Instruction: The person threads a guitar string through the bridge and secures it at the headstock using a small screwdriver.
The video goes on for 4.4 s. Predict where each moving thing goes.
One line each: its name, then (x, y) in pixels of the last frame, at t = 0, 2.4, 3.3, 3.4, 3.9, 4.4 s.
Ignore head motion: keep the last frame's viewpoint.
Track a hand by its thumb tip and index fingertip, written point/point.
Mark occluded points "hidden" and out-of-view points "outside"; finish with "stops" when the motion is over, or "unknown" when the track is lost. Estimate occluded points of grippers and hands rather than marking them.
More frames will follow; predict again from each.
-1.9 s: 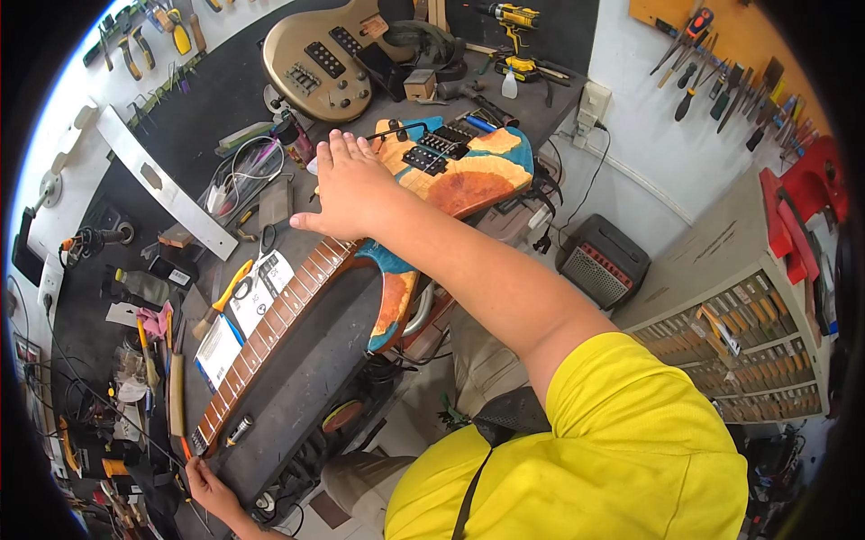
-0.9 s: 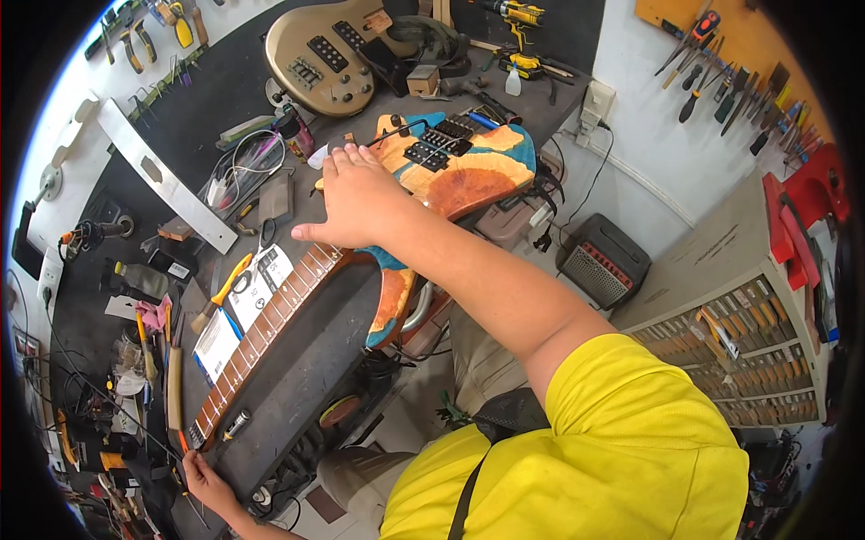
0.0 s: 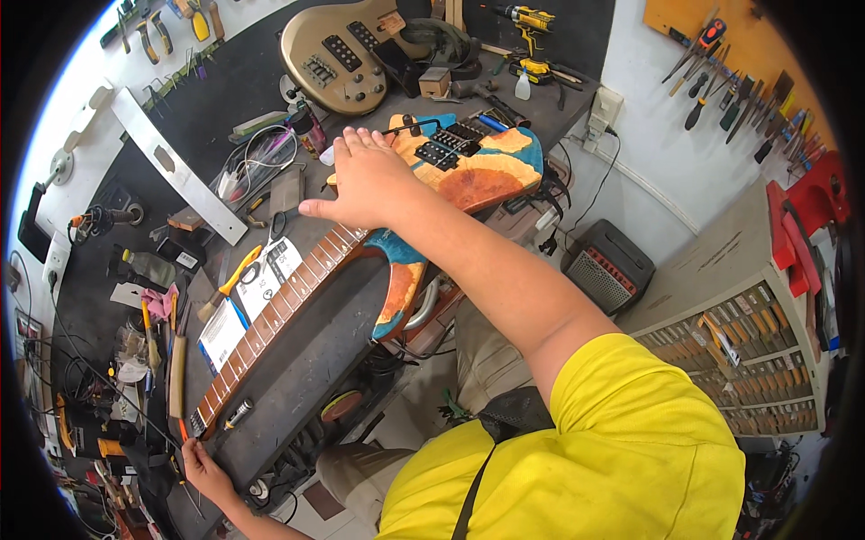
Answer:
right hand: (305, 204)/(343, 130) (488, 128)/(479, 110) stops

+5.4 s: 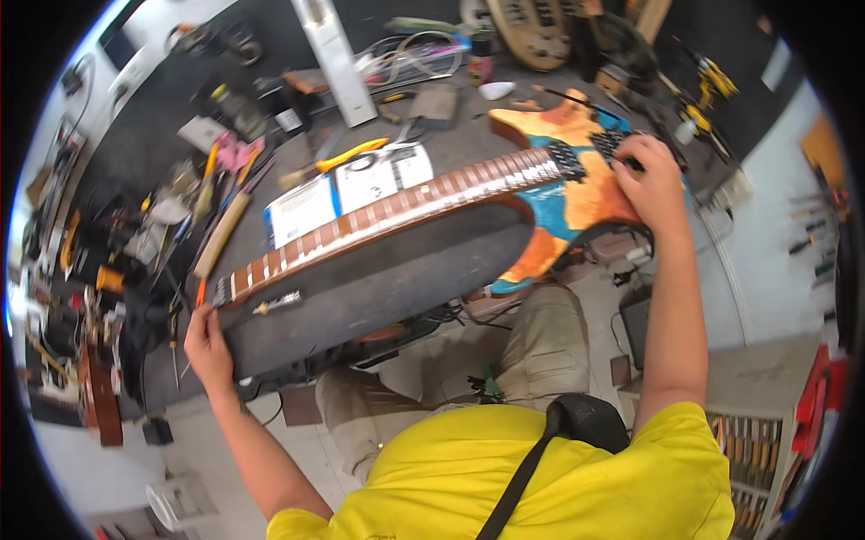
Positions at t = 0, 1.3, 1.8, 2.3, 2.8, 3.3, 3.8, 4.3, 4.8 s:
thick metal guitar string: (186, 367) (183, 369) (184, 363) (185, 363) (187, 360) (188, 361) (188, 362) (189, 356) (197, 348)
left hand: (210, 309)/(209, 306) (230, 307)/(222, 294) (258, 307)/(243, 285) (259, 305)/(239, 285) (269, 296)/(251, 281) (265, 296)/(253, 282) (264, 299)/(250, 282) (255, 299)/(245, 279) (309, 289)/(276, 260)
right hand: (617, 161)/(620, 153) (620, 157)/(625, 147) (620, 156)/(625, 148) (544, 173)/(550, 160) (327, 277)/(305, 251) (328, 273)/(313, 260) (331, 273)/(309, 256) (327, 279)/(303, 250) (507, 195)/(500, 173)

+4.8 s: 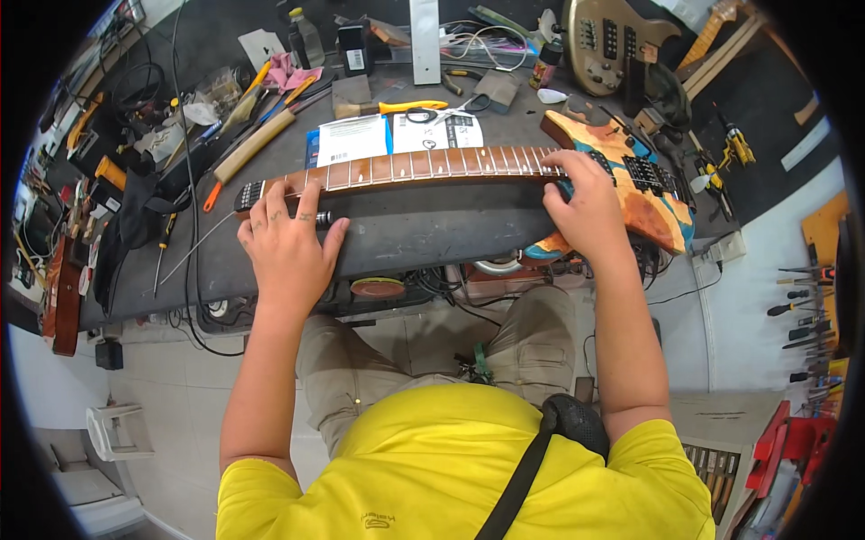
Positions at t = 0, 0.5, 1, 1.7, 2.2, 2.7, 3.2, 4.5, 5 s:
thick metal guitar string: (197, 244) (197, 244) (197, 244) (197, 244) (179, 260) stops
left hand: (333, 219)/(312, 179) (343, 225)/(321, 182) (353, 229)/(339, 178) (345, 223)/(330, 176) (281, 207)/(268, 182) (276, 205)/(266, 187) (277, 207)/(272, 195) (265, 215)/(270, 200) (267, 220)/(275, 200)
right hand: (549, 182)/(547, 162) (510, 191)/(500, 168) (514, 190)/(501, 169) (517, 192)/(505, 169) (481, 184)/(475, 153) (340, 192)/(326, 178) (341, 191)/(331, 180) (338, 191)/(332, 176) (341, 190)/(336, 185)

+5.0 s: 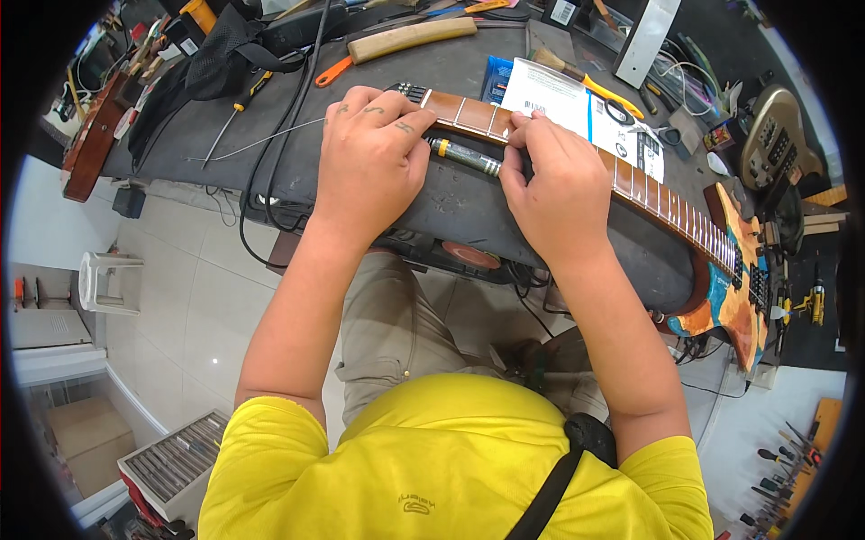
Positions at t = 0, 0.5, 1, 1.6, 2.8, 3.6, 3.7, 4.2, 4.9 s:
white Elixir 42 string envelope: (547, 94) (547, 94) (547, 94) (547, 94) (547, 94) (547, 94) (547, 94) (532, 86) (572, 22)
thick metal guitar string: (270, 136) (272, 135) (274, 135) (270, 132) (292, 133) (203, 159) (197, 162) (277, 129) (277, 129)
left hand: (408, 131)/(431, 112) (407, 128)/(426, 111) (404, 130)/(423, 109) (401, 133)/(423, 109) (357, 118)/(363, 88) (335, 98)/(336, 90) (336, 89)/(337, 75) (518, 59)/(516, 46) (543, 1)/outside
right hand: (518, 144)/(520, 137) (516, 145)/(520, 134) (513, 144)/(519, 130) (513, 146)/(518, 130) (542, 191)/(559, 171) (589, 299)/(604, 297) (576, 291)/(591, 287) (545, 250)/(561, 247) (542, 253)/(558, 246)

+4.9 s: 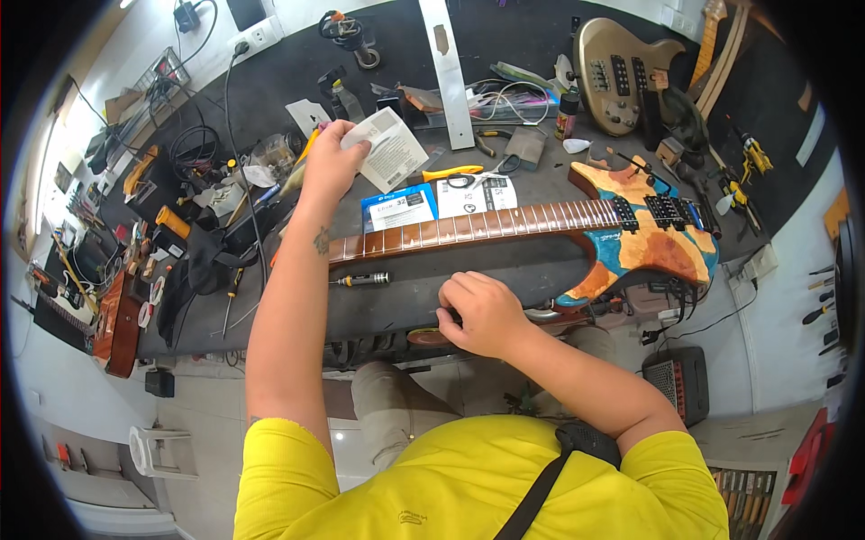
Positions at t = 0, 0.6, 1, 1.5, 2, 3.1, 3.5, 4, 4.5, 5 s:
white Elixir 42 string envelope: (385, 148) (408, 276) (423, 283) (429, 278) (570, 144) stops
42-gauge metal guitar string: hidden hidden hidden (381, 269) (406, 281) (435, 303) (432, 305) (427, 294) (440, 328) (437, 330)
left hand: (367, 142)/(362, 133) (369, 234)/(369, 248) (402, 266)/(401, 249) (335, 257)/(339, 244) (352, 266)/(354, 258) (401, 289)/(409, 278) (416, 312)/(406, 272) (398, 307)/(398, 287) (409, 319)/(412, 295) (406, 324)/(405, 318)
right hand: (447, 312)/(451, 302) (427, 332)/(445, 252) (426, 350)/(433, 265) (452, 340)/(432, 279) (453, 219)/(470, 185) (442, 263)/(426, 252) (460, 290)/(418, 272) (461, 284)/(416, 258) (445, 297)/(421, 293) (472, 312)/(424, 297)

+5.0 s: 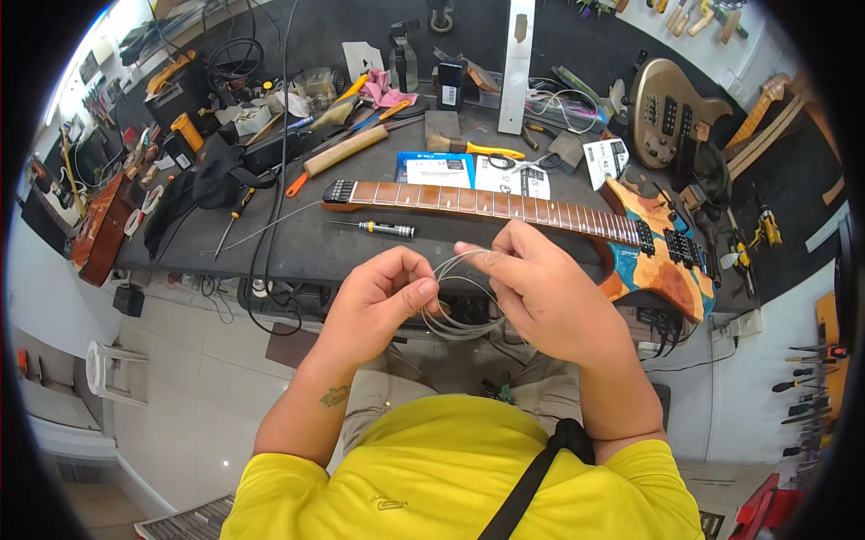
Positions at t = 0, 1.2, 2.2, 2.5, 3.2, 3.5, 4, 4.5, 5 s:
42-gauge metal guitar string: (464, 294) (603, 280) (632, 376) (648, 342) (588, 337) (612, 341) (598, 321) (615, 366) (649, 380)
left hand: (433, 281)/(431, 275) (284, 206)/(288, 201) (489, 329)/(524, 295) (582, 377)/(587, 379) (575, 357)/(579, 356) (555, 331)/(554, 340) (464, 264)/(461, 276) (483, 337)/(478, 338) (510, 383)/(508, 377)
right hand: (502, 284)/(461, 257) (753, 343)/(779, 285) (720, 373)/(720, 361) (716, 363)/(715, 352) (606, 353)/(610, 347) (668, 326)/(667, 308) (704, 384)/(704, 378) (723, 374)/(720, 368) (758, 361)/(758, 354)

